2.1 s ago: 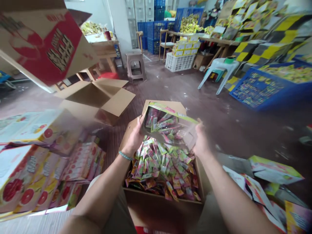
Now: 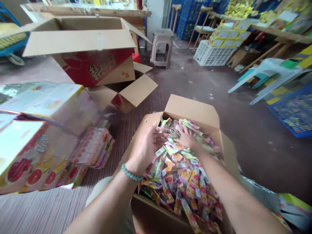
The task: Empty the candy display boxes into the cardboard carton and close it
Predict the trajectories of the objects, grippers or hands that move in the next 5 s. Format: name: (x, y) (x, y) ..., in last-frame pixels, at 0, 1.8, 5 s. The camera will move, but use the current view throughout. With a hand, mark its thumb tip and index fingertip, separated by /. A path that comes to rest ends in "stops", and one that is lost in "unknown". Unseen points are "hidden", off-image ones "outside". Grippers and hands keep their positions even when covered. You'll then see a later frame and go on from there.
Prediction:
orange grapefruit candy display box: hidden (140, 134) (208, 143)
left hand: (157, 120)/(165, 131) (136, 129)/(144, 126) unknown
right hand: (175, 138)/(178, 126) (188, 161)/(183, 162) (247, 162)/(248, 143)

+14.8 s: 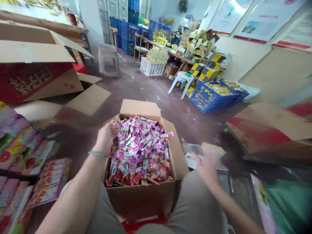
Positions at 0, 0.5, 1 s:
left hand: (112, 122)/(116, 125) (113, 124)/(118, 124) (104, 123)/(108, 122)
right hand: (193, 155)/(204, 145) (150, 129)/(158, 128) (151, 123)/(152, 121)

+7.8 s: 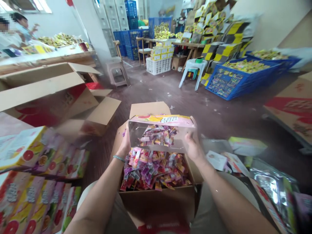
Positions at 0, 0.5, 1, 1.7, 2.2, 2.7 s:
red pomegranate candy display box: hidden hidden outside outside outside (8, 189)

